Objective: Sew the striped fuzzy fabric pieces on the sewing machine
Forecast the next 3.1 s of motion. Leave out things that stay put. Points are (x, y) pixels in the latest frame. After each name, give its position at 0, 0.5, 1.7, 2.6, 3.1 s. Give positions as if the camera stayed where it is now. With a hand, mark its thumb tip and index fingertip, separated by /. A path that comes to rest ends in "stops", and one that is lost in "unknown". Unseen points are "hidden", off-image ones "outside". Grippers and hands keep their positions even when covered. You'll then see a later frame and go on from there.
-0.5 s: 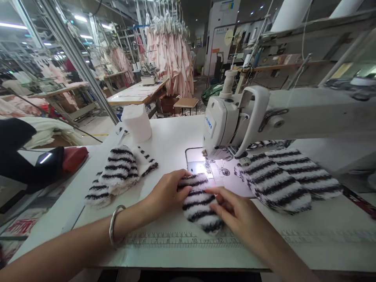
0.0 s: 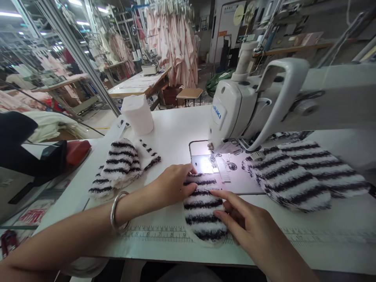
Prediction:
striped fuzzy fabric piece: (204, 208) (203, 210) (211, 208) (212, 185) (204, 186)
left hand: (195, 185)/(196, 176) (199, 183)/(195, 179) (210, 198)/(220, 186) (205, 171)/(213, 163) (193, 164)/(194, 164)
right hand: (218, 207)/(210, 195) (218, 211)/(209, 193) (232, 216)/(214, 195) (236, 184)/(216, 174) (224, 204)/(210, 197)

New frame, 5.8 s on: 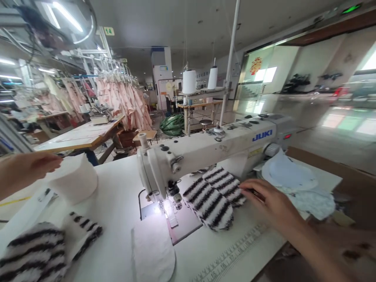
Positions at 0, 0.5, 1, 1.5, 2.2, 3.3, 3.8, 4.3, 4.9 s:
striped fuzzy fabric piece: (227, 186) (199, 213) (154, 255) (156, 241) (157, 256) (144, 276) (169, 248) (233, 182) (229, 182)

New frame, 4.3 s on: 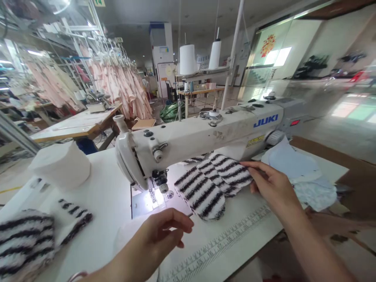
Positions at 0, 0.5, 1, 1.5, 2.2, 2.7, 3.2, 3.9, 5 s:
striped fuzzy fabric piece: hidden hidden hidden (200, 199) (194, 212) (165, 243) outside (133, 256) (135, 257)
left hand: (187, 229)/(191, 229) (186, 256)/(203, 261) (180, 254)/(195, 255) (189, 211)/(191, 192) (174, 234)/(183, 234) unknown
right hand: (247, 167)/(240, 163) (235, 185)/(230, 170) (220, 181)/(218, 181) (226, 171)/(224, 172) (216, 193)/(209, 185) unknown

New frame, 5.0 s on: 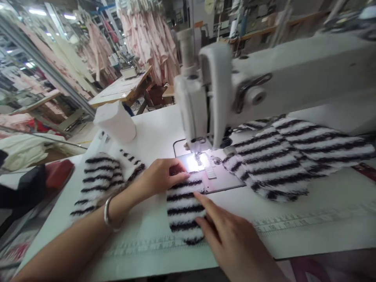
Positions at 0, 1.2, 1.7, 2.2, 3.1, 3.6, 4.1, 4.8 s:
striped fuzzy fabric piece: (186, 208) (183, 206) (187, 206) (190, 204) (195, 188) (194, 187) (192, 184) (186, 164)
left hand: (188, 177)/(184, 176) (187, 175)/(184, 176) (181, 178)/(185, 165) (189, 202)/(198, 182) (187, 186)/(196, 173) (181, 189)/(181, 191) (196, 206)/(203, 204) (187, 175)/(194, 177)
right hand: (202, 216)/(192, 194) (204, 219)/(192, 197) (220, 209)/(199, 189) (213, 209)/(196, 190) (224, 184)/(198, 173) (216, 182)/(207, 189) (221, 224)/(203, 204) (217, 190)/(196, 178)

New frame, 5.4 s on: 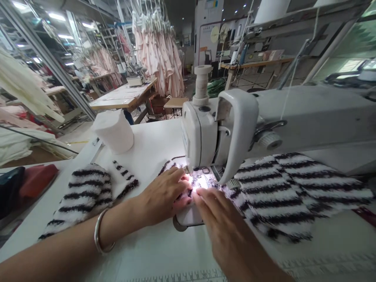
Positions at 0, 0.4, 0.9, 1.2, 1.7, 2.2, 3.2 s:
striped fuzzy fabric piece: (178, 184) (174, 182) (176, 191) (184, 200) (190, 196) (188, 195) (179, 172)
left hand: (188, 194)/(193, 190) (183, 197)/(188, 199) (176, 198)/(189, 202) (188, 205)/(198, 204) (191, 208)/(200, 205) (192, 216)/(197, 217) (188, 195)/(197, 191)
right hand: (216, 214)/(193, 193) (217, 214)/(192, 195) (220, 208)/(195, 195) (218, 209)/(196, 193) (236, 210)/(206, 194) (243, 244)/(211, 213) (219, 207)/(197, 191)

